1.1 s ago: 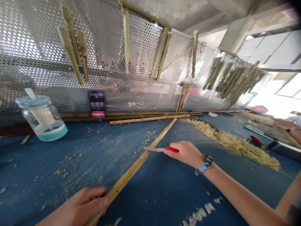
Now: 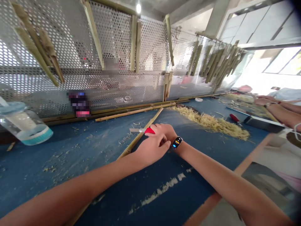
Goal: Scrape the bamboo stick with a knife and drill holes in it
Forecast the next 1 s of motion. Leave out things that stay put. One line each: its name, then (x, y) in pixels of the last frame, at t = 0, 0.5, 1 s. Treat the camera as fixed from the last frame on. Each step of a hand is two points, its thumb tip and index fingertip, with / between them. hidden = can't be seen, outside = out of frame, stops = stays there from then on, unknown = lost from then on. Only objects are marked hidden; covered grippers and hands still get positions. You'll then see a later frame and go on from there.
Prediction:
left hand: (170, 144)/(166, 145) (176, 145)/(169, 139) (133, 163)/(127, 163)

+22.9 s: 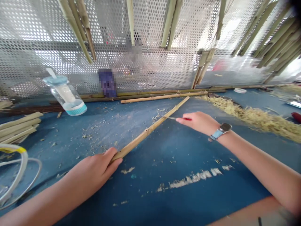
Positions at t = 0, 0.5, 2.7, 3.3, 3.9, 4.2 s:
long bamboo stick: (140, 138) hidden (135, 135) stops
red-handled knife: (181, 119) (176, 123) (182, 114) (189, 111) (184, 115) (177, 115)
right hand: (174, 120)/(188, 126) (173, 122)/(185, 128) (177, 115)/(190, 121) (180, 111)/(194, 119) (178, 114)/(191, 122) (173, 116)/(185, 123)

